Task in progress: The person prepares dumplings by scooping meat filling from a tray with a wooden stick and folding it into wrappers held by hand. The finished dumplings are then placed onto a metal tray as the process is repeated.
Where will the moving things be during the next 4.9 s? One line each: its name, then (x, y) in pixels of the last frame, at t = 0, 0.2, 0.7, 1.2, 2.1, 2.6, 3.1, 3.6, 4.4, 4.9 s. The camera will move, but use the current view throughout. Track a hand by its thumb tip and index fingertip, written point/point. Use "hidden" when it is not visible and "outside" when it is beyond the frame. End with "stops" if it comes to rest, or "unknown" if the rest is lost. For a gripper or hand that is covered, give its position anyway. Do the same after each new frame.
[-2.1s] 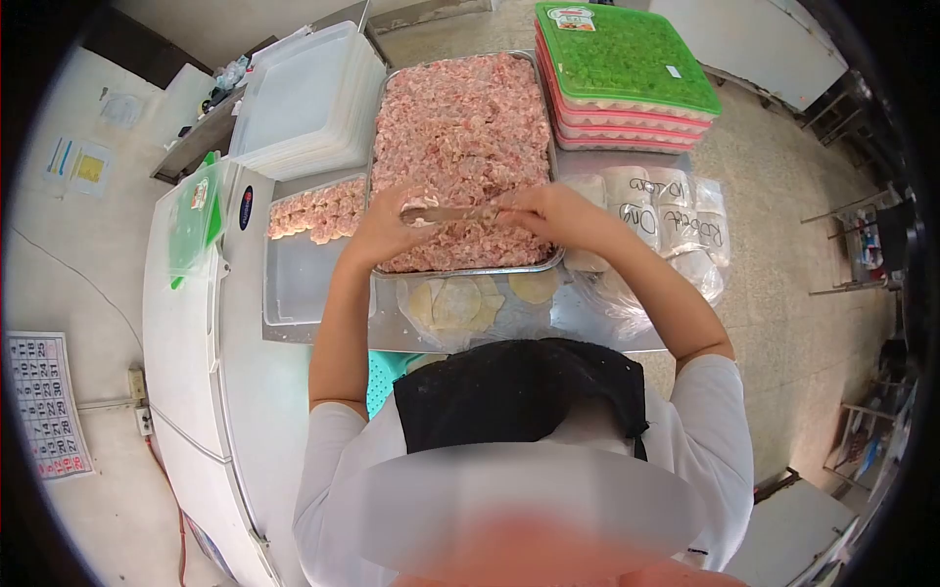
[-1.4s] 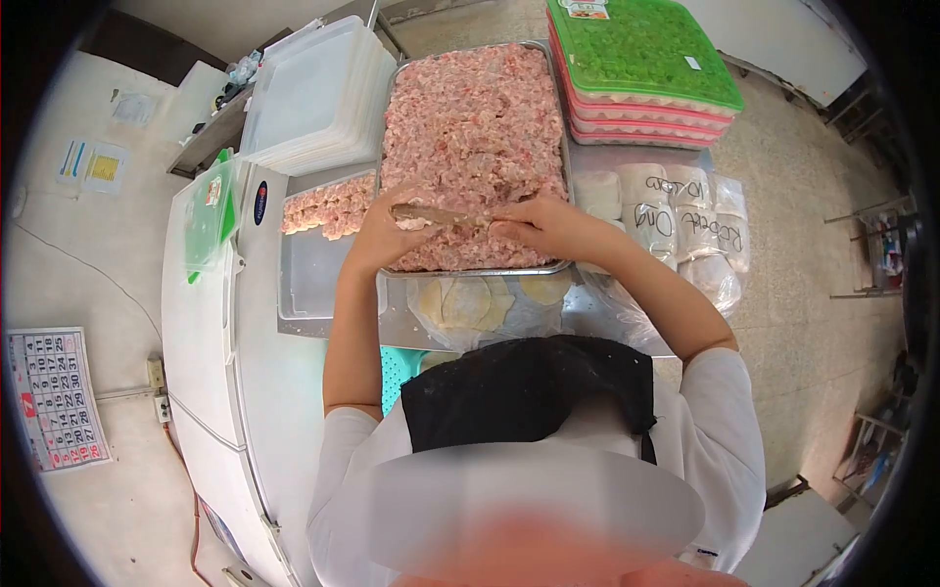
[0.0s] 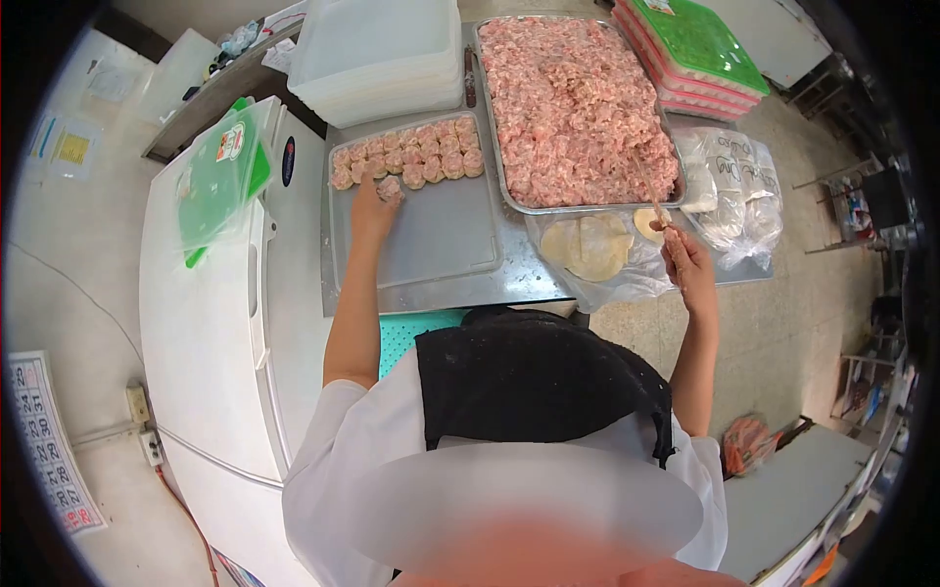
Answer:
wooden spreading stick: (660, 214) (636, 190) (632, 131) (641, 166) (590, 109) (601, 123) (657, 130) (657, 128) (635, 146) (571, 162)
meat dumpling in round wrapper: hidden hidden hidden hidden (583, 94) (541, 118) (614, 125) (607, 133) (596, 142) (464, 174)
left hand: (398, 195)/(373, 168) (407, 182)/(384, 153) (580, 236)/(585, 224) (602, 251)/(604, 235) (547, 82)/(559, 67) (487, 86)/(528, 91) (622, 128)/(611, 73) (632, 143)/(606, 121) (622, 158)/(602, 134) (495, 194)/(479, 161)
right hand: (669, 230)/(653, 228) (659, 221)/(647, 229) (644, 141)/(649, 145) (654, 167)/(656, 173) (623, 137)/(613, 140) (646, 151)/(646, 138) (699, 154)/(701, 161) (689, 144)/(673, 134) (680, 157)/(669, 145) (622, 177)/(612, 163)

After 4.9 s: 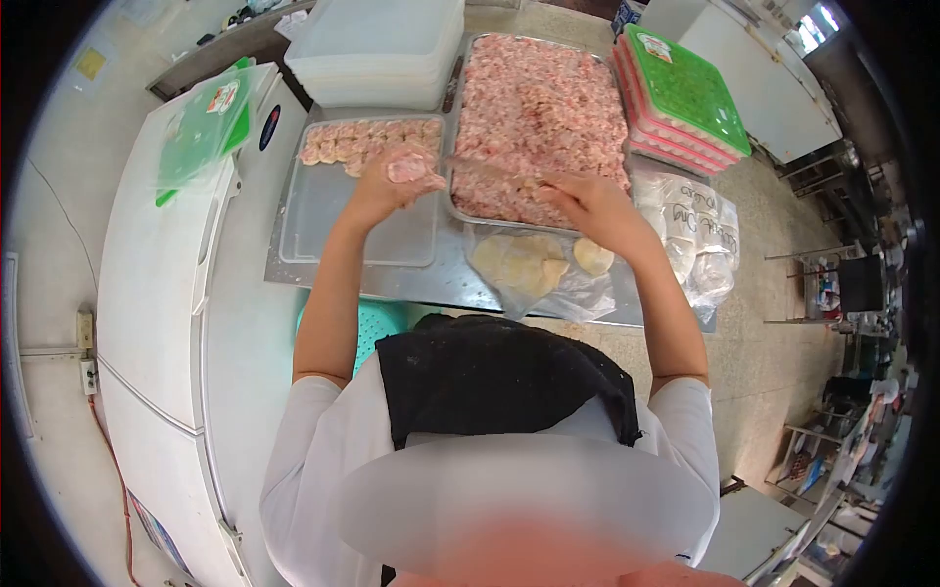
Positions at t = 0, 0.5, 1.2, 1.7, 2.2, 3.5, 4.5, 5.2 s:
wooden spreading stick: (502, 175) (571, 213) (585, 160) (594, 183) (579, 179) (563, 147) (586, 166) (624, 155)
meat dumpling in round wrapper: (407, 170) (332, 175) (341, 170) stops
meat dumpling in round wrapper: hidden hidden hidden hidden (514, 234) (464, 167) (521, 140) (590, 139)
left hand: (430, 194)/(424, 161) (340, 181)/(321, 156) (472, 228)/(475, 208) (523, 273)/(525, 261) (508, 228)/(503, 213) (456, 160)/(457, 149) (472, 112)/(515, 111) (595, 153)/(585, 111)
right hand: (549, 197)/(545, 183) (583, 247)/(575, 245) (603, 160)/(610, 164) (606, 195)/(605, 195) (591, 184)/(595, 189) (583, 149)/(585, 152) (618, 194)/(619, 183) (668, 182)/(660, 180)

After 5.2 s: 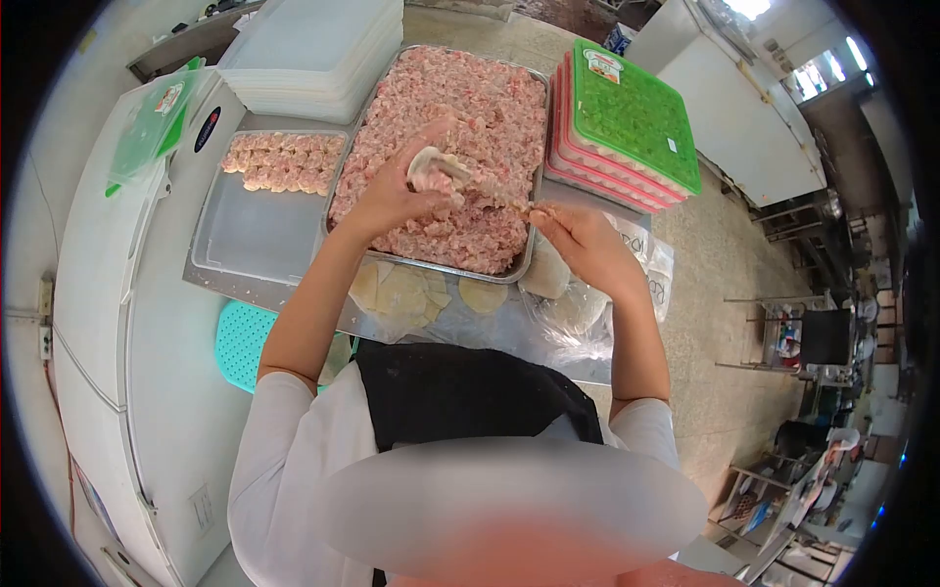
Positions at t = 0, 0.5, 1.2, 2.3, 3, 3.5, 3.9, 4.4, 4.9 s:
wooden spreading stick: (488, 188) (470, 163) (467, 179) (301, 209) (383, 258) (463, 177) (442, 207) (461, 193) (445, 193)
meat dumpling in round wrapper: (430, 172) (418, 174) (414, 184) (267, 198) (234, 184) stops
meat dumpling in round wrapper: hidden hidden hidden hidden hidden hidden hidden (405, 279) (382, 266)
left hand: (447, 186)/(445, 137) (432, 186)/(427, 162) (431, 208)/(431, 177) (275, 225)/(285, 186) (236, 188)/(226, 166) (248, 204)/(239, 171) (393, 314)/(406, 297) (392, 290)/(394, 278) (377, 264)/(381, 256)
right hand: (537, 223)/(538, 218) (523, 188)/(521, 172) (516, 211)/(515, 198) (330, 240)/(341, 213) (381, 289)/(390, 281) (490, 189)/(509, 199) (456, 218)/(472, 221) (478, 209)/(483, 211) (467, 199)/(482, 204)

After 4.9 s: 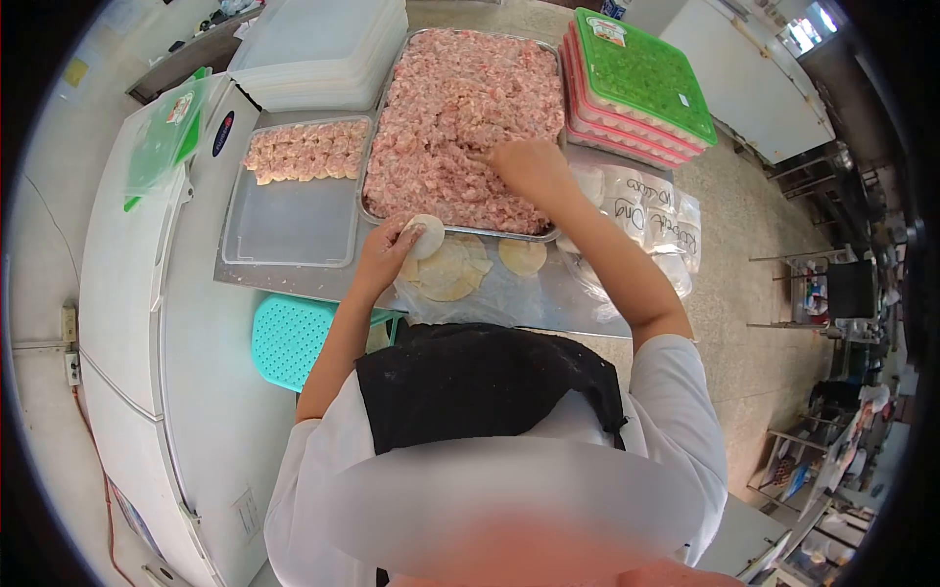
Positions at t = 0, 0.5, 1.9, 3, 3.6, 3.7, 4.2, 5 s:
wooden spreading stick: (479, 157) (473, 193) (527, 137) (504, 163) (456, 165) (407, 184) (293, 189) (439, 230)
meat dumpling in round wrapper: (423, 235) (414, 179) (466, 129) (454, 154) (383, 157) (359, 170) (282, 181) (245, 179)
left hand: (419, 232)/(421, 225) (410, 174)/(420, 170) (471, 140)/(461, 109) (470, 169)/(468, 133) (399, 177)/(404, 129) (377, 198)/(394, 157) (292, 209)/(300, 168) (250, 183)/(237, 161)
right hand: (501, 160)/(515, 165) (487, 208)/(490, 224) (572, 168)/(571, 176) (544, 185)/(534, 170) (499, 201)/(497, 185) (458, 209)/(454, 194) (324, 214)/(331, 196) (442, 263)/(450, 254)

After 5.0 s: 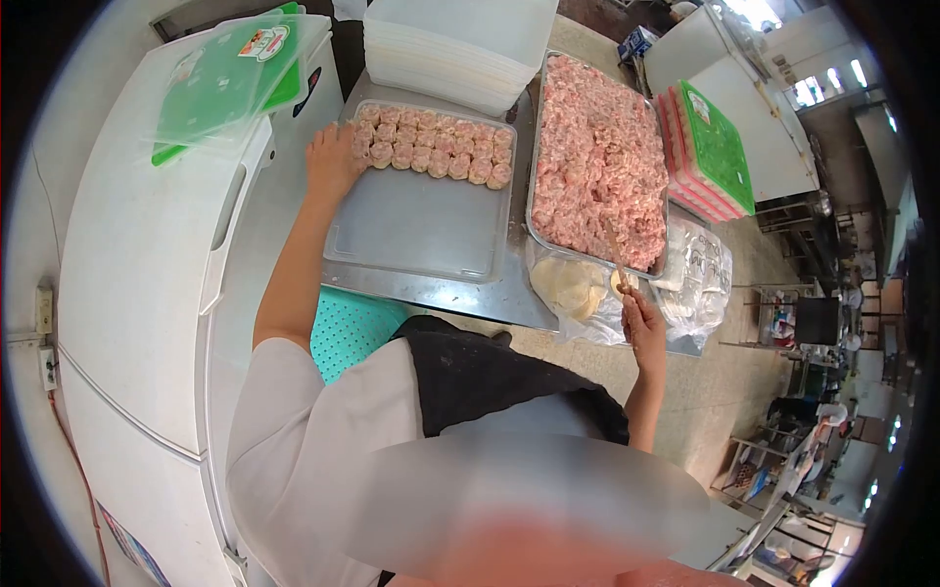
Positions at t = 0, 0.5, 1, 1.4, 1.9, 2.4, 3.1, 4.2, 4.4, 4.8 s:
wooden spreading stick: (618, 269) (629, 234) (639, 187) (636, 226) (660, 189) (633, 235) (656, 215) (693, 211) (686, 222) (661, 209)
meat dumpling in round wrapper: hidden hidden hidden hidden (594, 276) (588, 253) (594, 185) (680, 191) (671, 206) (630, 190)
left hand: (363, 162)/(352, 131) (356, 156)/(361, 135) (585, 296)/(594, 282) (580, 298)/(584, 285) (589, 290)/(588, 278) (586, 236)/(581, 228) (587, 167)/(585, 157) (684, 201)/(670, 161) (671, 221)/(677, 190) (641, 207)/(629, 190)
right hand: (627, 298)/(621, 289) (648, 278)/(645, 271) (655, 205)/(653, 206) (651, 235)/(649, 240) (678, 197)/(675, 198) (646, 243)/(644, 249) (667, 230)/(658, 231) (713, 229)/(700, 228) (705, 245)/(692, 238) (683, 227)/(679, 220)

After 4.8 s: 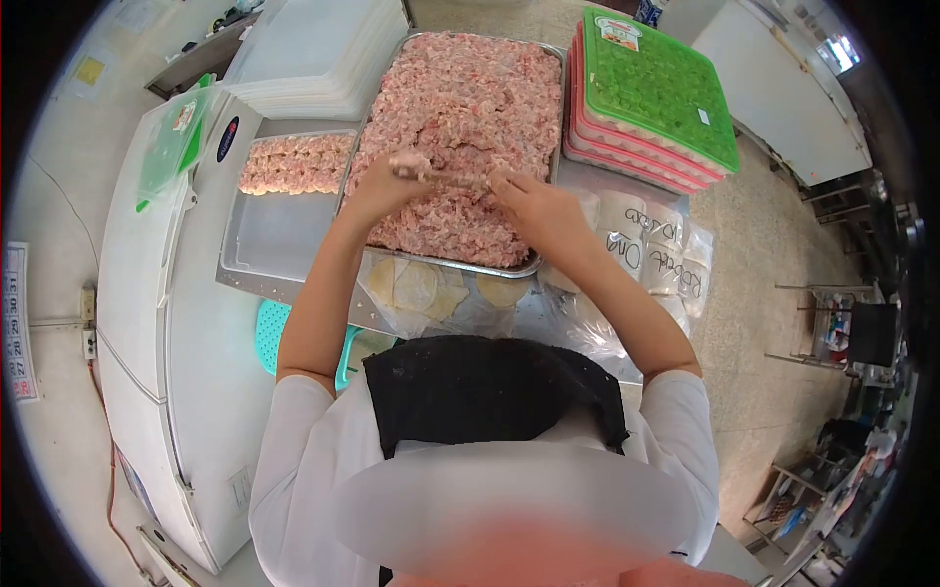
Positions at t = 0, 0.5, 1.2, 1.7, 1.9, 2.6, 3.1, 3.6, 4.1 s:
wooden spreading stick: (452, 178) (453, 207) (397, 221) (295, 224) (294, 228) (436, 299) (488, 168) (461, 192) (459, 193)
meat dumpling in round wrapper: (410, 166) (411, 193) (359, 201) (280, 215) (262, 208) (332, 197) stops
left hand: (438, 182)/(429, 164) (431, 217)/(430, 185) (373, 226)/(381, 179) (283, 244)/(292, 201) (267, 237)/(274, 199) (334, 208)/(326, 174) (358, 268)/(363, 247) (408, 306)/(406, 294) (339, 221)/(358, 213)
right hand: (508, 196)/(506, 187) (503, 226)/(499, 212) (441, 262)/(443, 240) (320, 263)/(331, 241) (311, 263)/(326, 246) (436, 345)/(443, 334) (519, 183)/(537, 193) (494, 198)/(500, 200) (473, 205)/(485, 215)

